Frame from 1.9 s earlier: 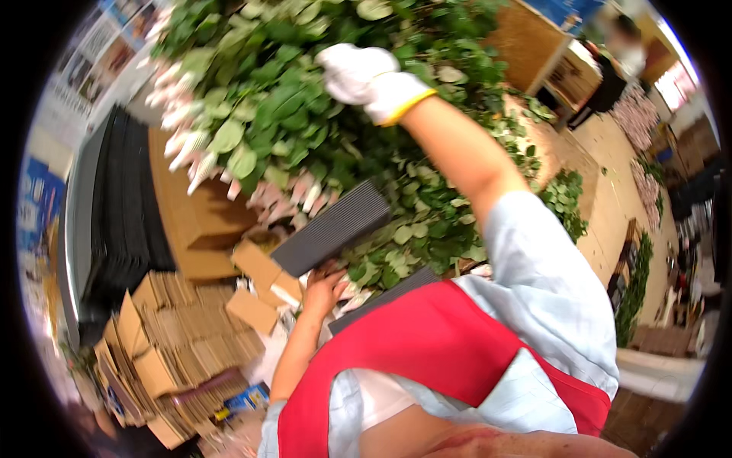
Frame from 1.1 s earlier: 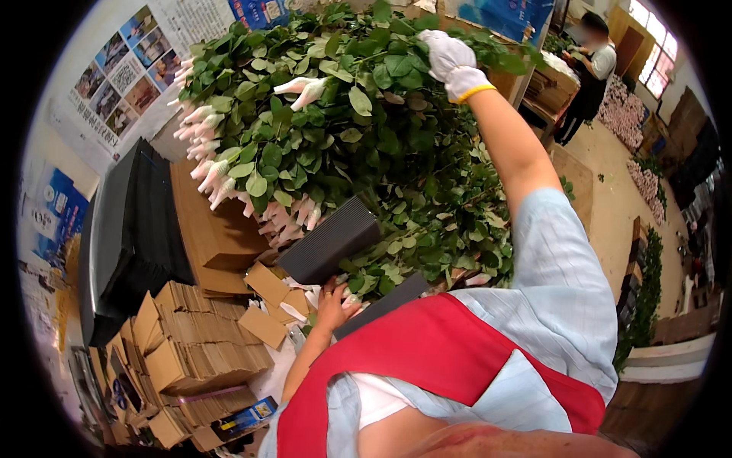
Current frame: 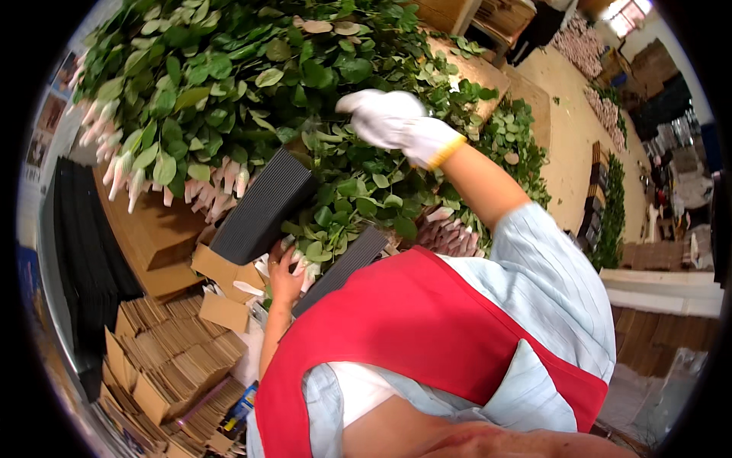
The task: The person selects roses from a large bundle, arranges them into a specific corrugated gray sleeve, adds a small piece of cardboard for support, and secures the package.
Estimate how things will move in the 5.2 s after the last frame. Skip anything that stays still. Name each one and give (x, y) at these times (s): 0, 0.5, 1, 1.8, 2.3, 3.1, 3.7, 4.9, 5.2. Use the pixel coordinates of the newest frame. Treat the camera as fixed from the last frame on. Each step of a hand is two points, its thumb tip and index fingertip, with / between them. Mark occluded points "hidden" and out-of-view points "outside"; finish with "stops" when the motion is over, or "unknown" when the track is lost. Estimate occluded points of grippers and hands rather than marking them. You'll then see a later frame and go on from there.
rose with netted bud: hidden (306, 97) (315, 220) hidden hidden hidden hidden hidden hidden
bunch of white foam bud nets: hidden hidden hidden (308, 243) (309, 243) (308, 244) (304, 238) (262, 297) (302, 364)
left hand: (303, 269)/(296, 247) (303, 265)/(296, 245) (310, 270)/(297, 248) (307, 251)/(289, 241) (292, 241)/(290, 244) (289, 244)/(287, 243) (288, 238)/(289, 243) (245, 294)/(244, 298) (289, 351)/(286, 356)
right hand: (350, 109)/(350, 116) (352, 80)/(338, 75) (334, 159)/(309, 147) (345, 239)/(328, 231) stops

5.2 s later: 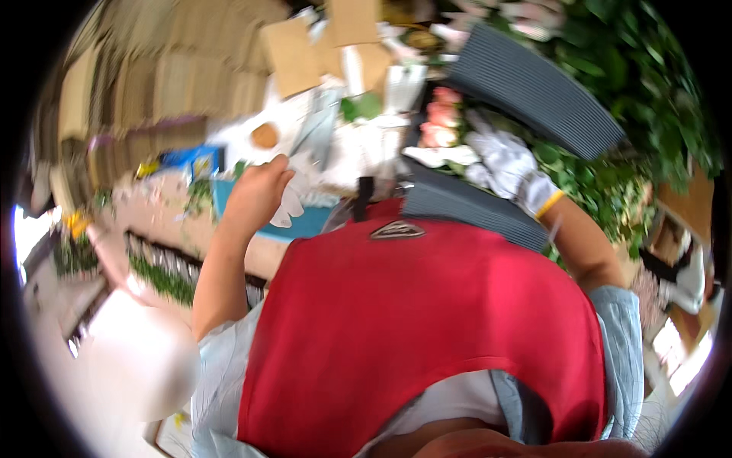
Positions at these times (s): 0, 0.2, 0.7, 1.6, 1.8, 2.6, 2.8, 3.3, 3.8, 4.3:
bunch of white foam bud nets: (289, 200) (258, 218) hidden hidden hidden hidden hidden hidden hidden hidden
round brown pastry: (265, 136) (265, 136) (265, 136) (274, 112) (286, 93) (76, 73) (68, 74) hidden hidden hidden
white foam bud net: (460, 155) (460, 155) (460, 155) (460, 155) (460, 155) (460, 155) (460, 155) (458, 153) (350, 138) hidden
left hand: (291, 174)/(282, 172) (258, 195)/(250, 196) (247, 185)/(245, 175) (290, 109)/(280, 94) (257, 60)/(308, 52) unknown

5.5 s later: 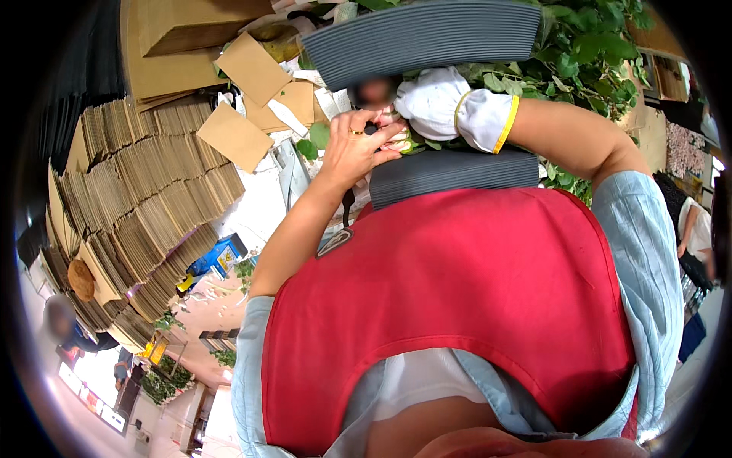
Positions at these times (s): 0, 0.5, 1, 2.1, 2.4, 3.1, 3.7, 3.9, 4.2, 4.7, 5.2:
gray corrugated sheet: hidden hidden hidden hidden hidden hidden hidden (375, 7) (422, 44) (397, 46) (424, 22)
small cardboard piece: (234, 137) (234, 137) (234, 137) (234, 137) (234, 137) (234, 137) (234, 137) (234, 137) (234, 137) (234, 137) (228, 115)
left hand: (393, 152)/(397, 124) (392, 132)/(395, 100) (389, 120)/(389, 96) (392, 124)/(391, 96) (346, 125)/(349, 104) (398, 139)/(396, 114) (392, 122)/(389, 102) (332, 139)/(364, 125) (378, 105)/(370, 120) (413, 145)/(412, 92) (411, 109)/(407, 75)
right hand: (409, 111)/(411, 101) (408, 98)/(404, 87) (520, 27)/(514, 17) (462, 74)/(426, 66) (491, 140)/(472, 109) (379, 82)/(346, 44) unknown

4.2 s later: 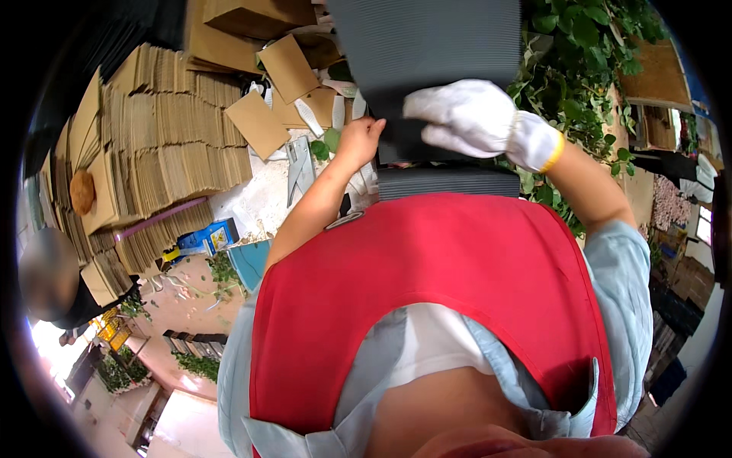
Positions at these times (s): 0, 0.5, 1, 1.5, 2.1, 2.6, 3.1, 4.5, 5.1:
gray corrugated sheet: (435, 74) (414, 73) (437, 60) (417, 83) (427, 78) stops
small cardboard piece: (256, 124) (256, 124) (259, 101) (489, 142) (408, 138) (396, 122) (402, 131) (403, 125) (403, 120)
rose with netted bud: hidden hidden hidden hidden hidden hidden outside (431, 34) (516, 25)
left hand: (387, 124)/(377, 137) (411, 165)/(418, 119) (414, 134)/(416, 104) (411, 161)/(419, 114) (371, 160)/(370, 134) (393, 158)/(399, 128) (394, 158)/(397, 148) (391, 150)/(394, 145) (390, 144)/(394, 139)
right hand: (444, 145)/(425, 121) (434, 109)/(427, 84) (253, 141)/(266, 116) (486, 143)/(483, 140) (414, 144)/(427, 147) (423, 153)/(423, 139) outside (531, 30)/(525, 26) (614, 50)/(619, 52)

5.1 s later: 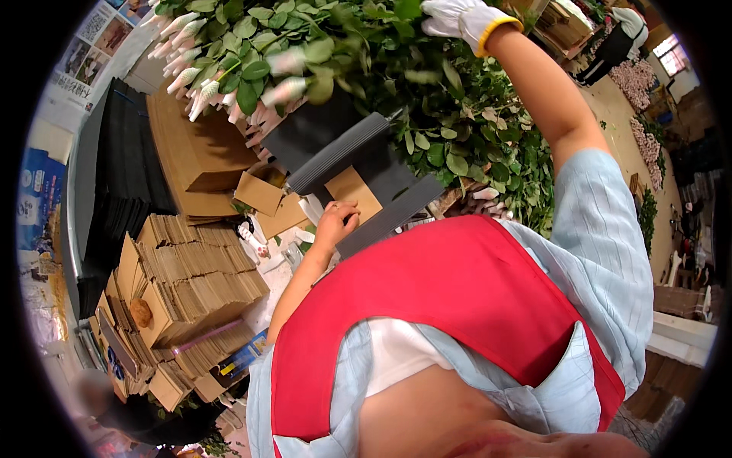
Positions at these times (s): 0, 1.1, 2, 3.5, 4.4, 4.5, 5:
rose with netted bud: (360, 52) (392, 71) (413, 110) (404, 180) (404, 180) (404, 180) hidden
rose with netted bud: (355, 78) (375, 109) (361, 127) (357, 133) (350, 119) (343, 114) (405, 177)
left hand: (355, 217)/(356, 213) (356, 218)/(356, 212) (361, 216)/(361, 206) (352, 233)/(355, 217) (362, 232)/(359, 212) stops
right hand: (433, 19)/(441, 15) (449, 70)/(454, 47) (456, 127)/(463, 126) (448, 128)/(448, 124) (402, 105)/(393, 96) (405, 93)/(394, 84) (453, 152)/(444, 149)

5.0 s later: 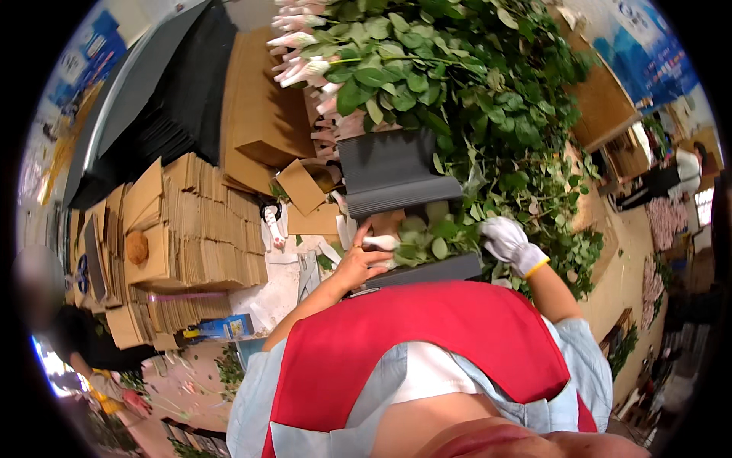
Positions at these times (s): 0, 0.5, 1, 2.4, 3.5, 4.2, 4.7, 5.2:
rose with netted bud: hidden (354, 60) (488, 84) (419, 233) hidden hidden hidden hidden
rose with netted bud: hidden hidden hidden (378, 60) (428, 233) hidden hidden hidden
rose with netted bud: hidden hidden hidden hidden (372, 48) outside (426, 238) hidden
left hand: (383, 271)/(389, 257) (366, 266)/(372, 257) (371, 260)/(379, 252) (372, 253)/(379, 239) (371, 255)/(376, 231) (372, 251)/(371, 227) (374, 259)/(376, 235) (368, 257)/(370, 233)
right hand: (492, 235)/(486, 229) (408, 58)/(409, 54) (527, 98)/(518, 89) (433, 71)/(435, 66) (435, 43)/(438, 41) (553, 15)/(548, 7) (447, 103)/(451, 102) (451, 49)/(454, 45)

